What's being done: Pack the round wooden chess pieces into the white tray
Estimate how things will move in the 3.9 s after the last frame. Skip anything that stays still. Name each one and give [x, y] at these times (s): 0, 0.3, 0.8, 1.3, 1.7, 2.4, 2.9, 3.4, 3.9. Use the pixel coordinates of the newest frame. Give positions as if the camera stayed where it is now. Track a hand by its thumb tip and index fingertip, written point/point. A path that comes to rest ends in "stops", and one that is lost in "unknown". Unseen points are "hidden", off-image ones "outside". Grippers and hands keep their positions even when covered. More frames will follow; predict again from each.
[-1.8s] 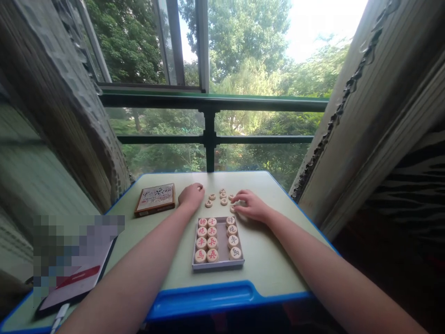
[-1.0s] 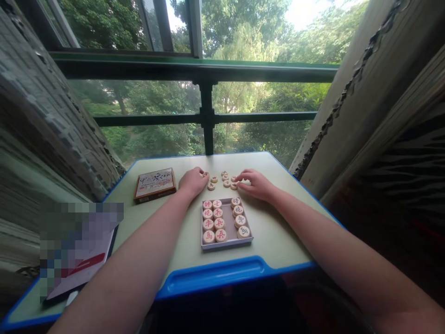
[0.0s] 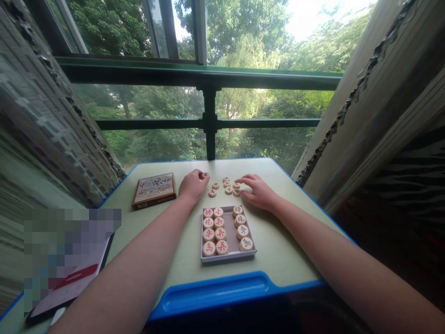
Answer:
round wooden chess piece: [228, 190] [228, 190] [227, 193] [225, 197] [230, 197] [230, 200] [227, 211] [226, 216] [227, 215]
left hand: [208, 175]/[204, 176] [211, 174]/[206, 178] [217, 178]/[211, 184] [219, 173]/[214, 176] [224, 174]/[221, 177] [220, 175]/[217, 176] [218, 171]/[214, 174] [224, 176]/[217, 174] [229, 185]/[223, 182]
right hand: [242, 190]/[233, 182] [233, 190]/[227, 187] [223, 193]/[217, 192] [224, 197]/[225, 196] [229, 200]/[227, 196] [232, 203]/[225, 189] [230, 213]/[217, 197] [229, 215]/[221, 208] [240, 213]/[232, 215]

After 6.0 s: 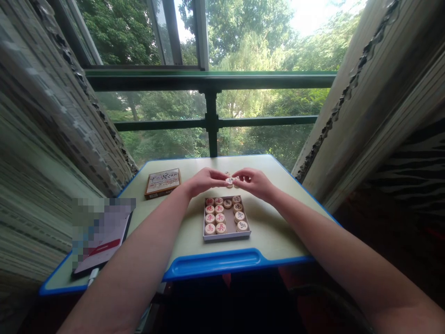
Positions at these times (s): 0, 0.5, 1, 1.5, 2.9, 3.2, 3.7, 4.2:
round wooden chess piece: [229, 181] [230, 181] [227, 199] stops
left hand: [230, 185]/[232, 180] [230, 184]/[231, 180] [228, 184]/[227, 183] [228, 180]/[226, 181] [218, 186]/[219, 175] [220, 184]/[219, 179] [220, 186]/[215, 182] [220, 187]/[216, 183]
right hand: [232, 181]/[232, 179] [231, 186]/[232, 183] [230, 203]/[228, 197] [230, 202]/[228, 198] [238, 188]/[236, 184] [238, 184]/[233, 178] [228, 174]/[228, 171] [227, 169]/[230, 168]

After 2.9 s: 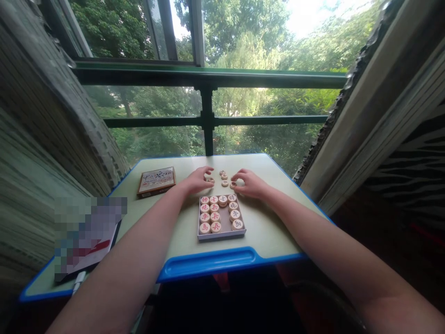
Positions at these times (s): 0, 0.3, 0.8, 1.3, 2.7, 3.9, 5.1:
round wooden chess piece: [224, 176] [224, 176] [224, 176] [225, 173] [223, 209] stops
left hand: [214, 185]/[215, 173] [216, 183]/[214, 178] [216, 185]/[211, 181] stops
right hand: [234, 187]/[232, 182] [234, 183]/[229, 177] [224, 173]/[224, 170] [223, 168]/[226, 167] [223, 208]/[221, 205] [224, 212]/[223, 211] [223, 213]/[224, 211]

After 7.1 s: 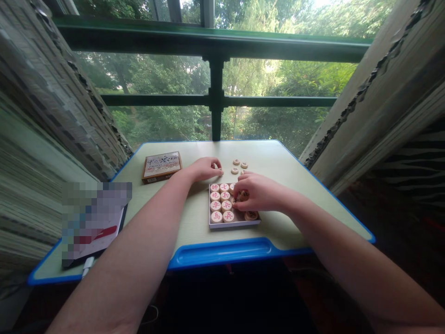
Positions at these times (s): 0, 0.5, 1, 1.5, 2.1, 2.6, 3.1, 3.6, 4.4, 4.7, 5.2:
round wooden chess piece: [217, 167] [219, 169] [232, 165] [240, 170] [235, 194] stops
round wooden chess piece: hidden [242, 176] hidden hidden hidden hidden [244, 174] [246, 177] [247, 168] [245, 169] [243, 195]
left hand: [224, 173]/[220, 171] [226, 174]/[221, 172] [235, 168]/[232, 164] [240, 173]/[236, 168] [237, 169]/[232, 170] [238, 170]/[232, 171] [237, 185]/[231, 181] [243, 202]/[235, 194] [248, 172]/[240, 175] [248, 170]/[244, 171] [233, 157]/[229, 160]
right hand: [236, 205]/[237, 202] [235, 200]/[237, 199] [244, 170]/[243, 167] [241, 174]/[240, 168] [239, 197]/[237, 191] [239, 199]/[237, 193] [246, 172]/[246, 168] [247, 176]/[249, 174] [251, 173]/[252, 169] [248, 174]/[250, 167] [245, 198]/[241, 191]

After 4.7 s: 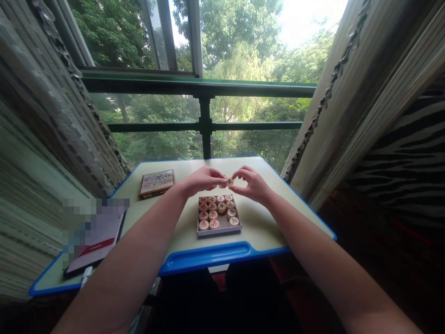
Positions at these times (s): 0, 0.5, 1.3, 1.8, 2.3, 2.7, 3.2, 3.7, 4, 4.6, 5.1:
round wooden chess piece: [229, 182] [228, 205] [223, 213] [223, 218] [223, 217] [223, 217] [223, 217] hidden hidden hidden hidden
round wooden chess piece: [230, 179] [230, 179] [230, 179] [230, 179] [230, 179] [231, 181] [236, 188] [223, 212] stops
round wooden chess piece: [223, 177] [223, 177] [223, 177] [223, 177] [223, 177] [223, 177] [223, 177] [223, 177] [223, 177] [223, 177] [232, 181]
round wooden chess piece: [222, 185] [222, 185] [222, 185] [222, 185] [222, 185] [222, 185] [218, 186] [214, 183] stops
left hand: [229, 182]/[228, 184] [218, 172]/[215, 175] [224, 171]/[222, 176] [225, 172]/[223, 177] [222, 171]/[221, 174] [217, 180]/[221, 179] [218, 186]/[221, 186] [219, 187]/[220, 185] [218, 187]/[220, 185] [219, 187]/[218, 184] [218, 187]/[216, 183]
right hand: [230, 186]/[232, 180] [227, 206]/[224, 201] [227, 215]/[222, 211] [225, 214]/[223, 217] [228, 191]/[224, 192] [234, 183]/[230, 181] [235, 188]/[234, 187] [222, 211]/[223, 206] [222, 217]/[225, 211] [229, 183]/[224, 181] [233, 181]/[230, 176]

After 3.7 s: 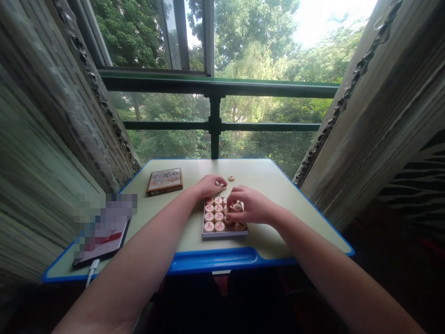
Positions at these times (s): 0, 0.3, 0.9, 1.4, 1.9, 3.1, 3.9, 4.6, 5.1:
round wooden chess piece: [231, 178] [231, 178] [231, 178] [239, 182] [235, 178] [229, 225] [229, 226] [229, 226] hidden
round wooden chess piece: [221, 184] [220, 183] [219, 183] [218, 183] [223, 180] [219, 183] [232, 183] [236, 186] [230, 222]
left hand: [225, 188]/[227, 186] [225, 188]/[227, 186] [225, 189]/[225, 185] [225, 189]/[223, 184] [231, 184]/[227, 180] [225, 186]/[221, 182] [236, 190]/[235, 182] [235, 189]/[236, 183] [227, 172]/[227, 177]
right hand: [228, 214]/[229, 208] [227, 220]/[231, 214] [236, 185]/[231, 183] [240, 183]/[238, 178] [236, 181]/[234, 177] [230, 236]/[228, 225] [237, 188]/[234, 184] [239, 189]/[237, 187] [234, 222]/[232, 219]

